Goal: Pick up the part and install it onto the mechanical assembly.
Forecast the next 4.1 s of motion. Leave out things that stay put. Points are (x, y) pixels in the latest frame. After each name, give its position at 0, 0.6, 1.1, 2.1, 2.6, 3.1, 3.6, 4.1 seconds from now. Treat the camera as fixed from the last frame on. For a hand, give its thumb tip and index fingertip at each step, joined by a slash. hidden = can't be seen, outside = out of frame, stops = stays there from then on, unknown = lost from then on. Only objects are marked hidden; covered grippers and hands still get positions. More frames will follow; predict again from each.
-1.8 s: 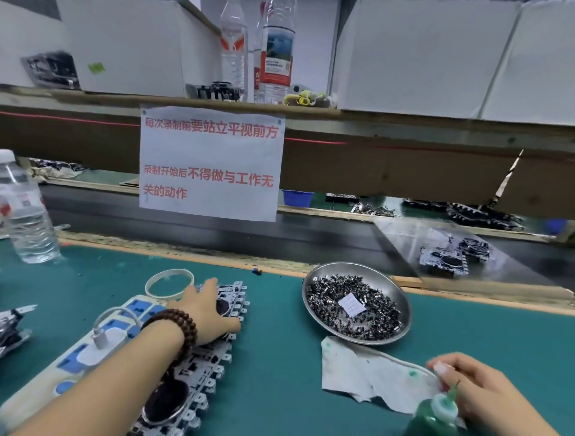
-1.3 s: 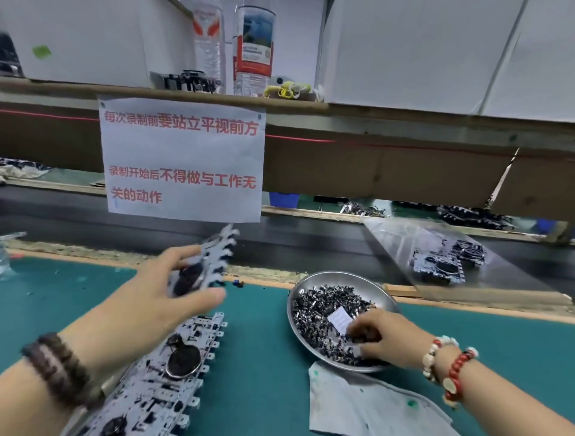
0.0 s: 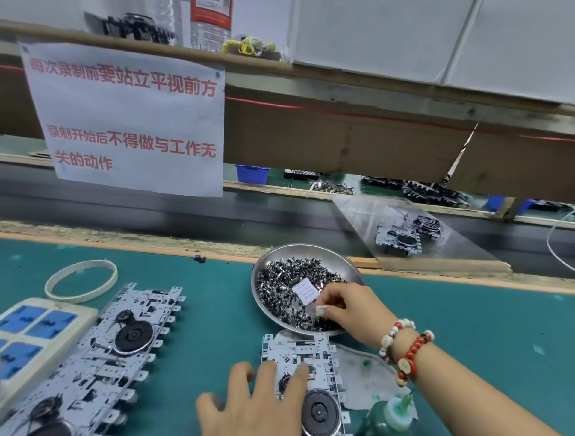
metal cassette mechanism with black flywheel: (304, 388) (304, 381) (312, 395) (310, 411) (311, 411) stops
small metal part: (316, 306) (323, 305) (322, 345) (319, 346) (323, 350) (324, 354) stops
left hand: outside/(309, 404) (342, 413)/(321, 378) (330, 338)/(322, 349) (323, 342)/(323, 348) (325, 342)/(321, 352) (324, 337)/(324, 347) (323, 339)/(320, 353) (322, 341)/(320, 353)
right hand: (311, 305)/(313, 308) (324, 310)/(318, 310) (318, 358)/(323, 349) (323, 356)/(320, 350) (320, 360)/(321, 352) (326, 360)/(325, 359) (320, 358)/(327, 365) (320, 358)/(330, 363)

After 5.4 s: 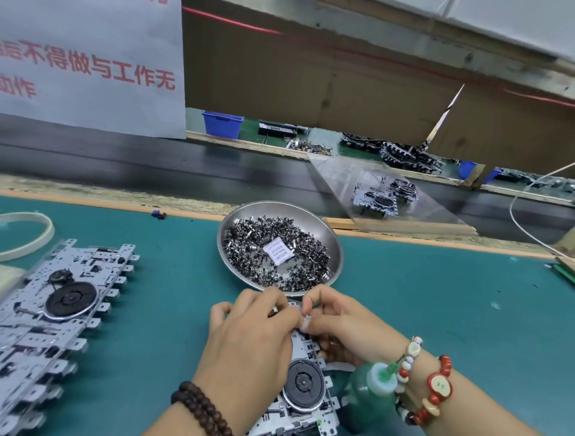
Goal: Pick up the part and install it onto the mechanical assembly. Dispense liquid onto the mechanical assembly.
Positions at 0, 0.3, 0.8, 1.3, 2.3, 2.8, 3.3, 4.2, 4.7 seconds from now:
metal cassette mechanism with black flywheel: (296, 376) (293, 376) (282, 371) (280, 374) (284, 374) (272, 383) (278, 384) (284, 383) (286, 379)
green squeeze bottle with needle tip: (367, 396) (367, 396) (372, 394) (343, 304) (369, 302) (378, 299) (343, 300) (343, 300) (358, 297)
white cloth with green stains: (340, 366) (340, 366) (340, 366) (340, 366) (340, 366) (340, 366) (323, 343) (337, 344) (338, 337)
left hand: (290, 351)/(303, 340) (289, 364)/(302, 353) (253, 299)/(261, 283) (257, 300)/(245, 297) (255, 312)/(250, 299) (254, 314)/(251, 299) (269, 326)/(274, 316) (285, 324)/(295, 307) (279, 320)/(289, 302)
right hand: (297, 328)/(302, 315) (301, 324)/(302, 316) (356, 418)/(335, 358) (349, 294)/(324, 279) (375, 294)/(360, 291) (380, 277)/(381, 287) (349, 285)/(330, 294) (345, 286)/(326, 293) (362, 281)/(347, 285)

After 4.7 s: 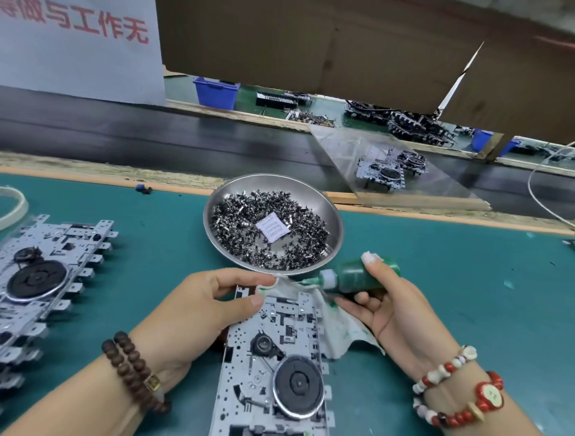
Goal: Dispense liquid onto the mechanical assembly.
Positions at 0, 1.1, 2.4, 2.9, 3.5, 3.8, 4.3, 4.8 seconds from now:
metal cassette mechanism with black flywheel: (276, 364) (283, 359) (282, 358) (282, 358) (282, 359) (283, 358) (290, 357) (290, 355)
green squeeze bottle with needle tip: (358, 276) (389, 280) (385, 280) (389, 280) (393, 279) (392, 278) (344, 307) (344, 308)
left hand: (269, 302)/(280, 281) (259, 297)/(264, 281) (259, 294)/(264, 280) stops
right hand: (363, 258)/(346, 263) (389, 270)/(383, 278) (387, 270)/(381, 275) (389, 269)/(384, 274) (392, 266)/(387, 274) (381, 261)/(391, 275) (344, 289)/(343, 308) (341, 297)/(343, 315)

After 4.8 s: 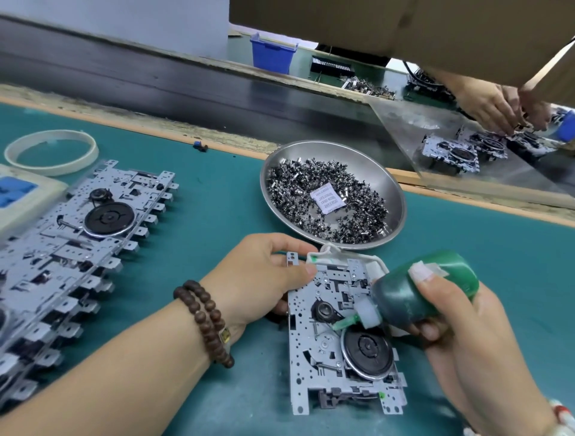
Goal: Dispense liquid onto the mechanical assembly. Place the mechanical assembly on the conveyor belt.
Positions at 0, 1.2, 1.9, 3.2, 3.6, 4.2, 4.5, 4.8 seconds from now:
metal cassette mechanism with black flywheel: (341, 330) (334, 332) (300, 305) (476, 173) (454, 151) (448, 135) (449, 132) (449, 126)
green squeeze bottle with needle tip: (418, 290) (409, 273) (390, 333) hidden hidden hidden hidden hidden
left hand: (318, 264)/(321, 252) (312, 266)/(314, 246) (281, 227)/(285, 190) (445, 173)/(447, 171) unknown
right hand: (415, 278)/(417, 297) (449, 257)/(413, 263) (408, 389)/(382, 313) (482, 186)/(474, 187) (464, 157)/(457, 165) (455, 149)/(452, 153) (457, 156)/(455, 160) (457, 150)/(449, 149)

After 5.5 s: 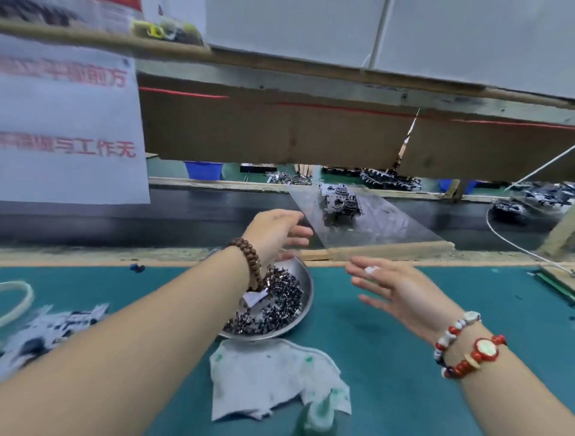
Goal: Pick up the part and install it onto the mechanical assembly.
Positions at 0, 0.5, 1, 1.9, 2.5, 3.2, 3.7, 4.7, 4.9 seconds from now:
metal cassette mechanism with silver-rimmed flywheel: (49, 337) (49, 337) (62, 358) (42, 424) (255, 417) (223, 429) (189, 431) outside outside
green squeeze bottle with needle tip: (317, 420) (317, 420) (191, 355) (162, 346) (140, 340) stops
small metal part: hidden hidden hidden hidden (262, 290) (277, 314) (274, 311) (272, 340) (264, 351)
left hand: (300, 213)/(309, 216) (193, 324)/(208, 329) (110, 337)/(64, 293) outside/(106, 275) (233, 370)/(237, 343) (219, 356)/(220, 353) outside/(270, 429) (246, 398)/(236, 385) (233, 376)/(226, 369)
right hand: (360, 272)/(348, 261) outside/(270, 410) (143, 384)/(157, 341) (233, 310)/(231, 318) (261, 290)/(260, 296) (279, 316)/(275, 311) (271, 312)/(270, 319) (270, 343)/(271, 342) (264, 357)/(263, 353)

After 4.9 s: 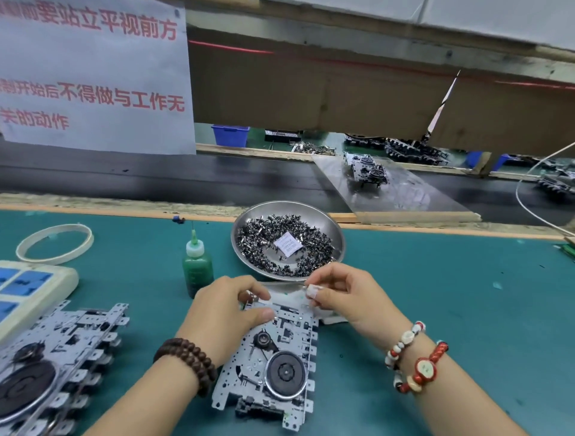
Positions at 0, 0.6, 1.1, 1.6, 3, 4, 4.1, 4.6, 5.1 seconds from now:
metal cassette mechanism with silver-rimmed flywheel: (272, 358) (290, 353) (291, 350) (293, 354) (292, 355) (295, 358) stops
small metal part: (305, 287) (308, 296) (305, 299) (302, 309) (302, 307) (303, 310) (302, 310) (310, 310) (311, 311)
left hand: (278, 305)/(273, 298) (300, 282)/(298, 277) (305, 295)/(301, 298) (303, 298)/(297, 305) (303, 298)/(300, 307) (302, 302)/(298, 309) (302, 301)/(297, 309) (304, 315)/(310, 318) (299, 316)/(306, 319)
right hand: (305, 292)/(305, 287) (308, 302)/(308, 294) (307, 304)/(308, 302) (304, 313)/(303, 311) (302, 305)/(302, 307) (302, 317)/(301, 312) (302, 317)/(301, 312) (306, 317)/(307, 304) (313, 314)/(318, 313)

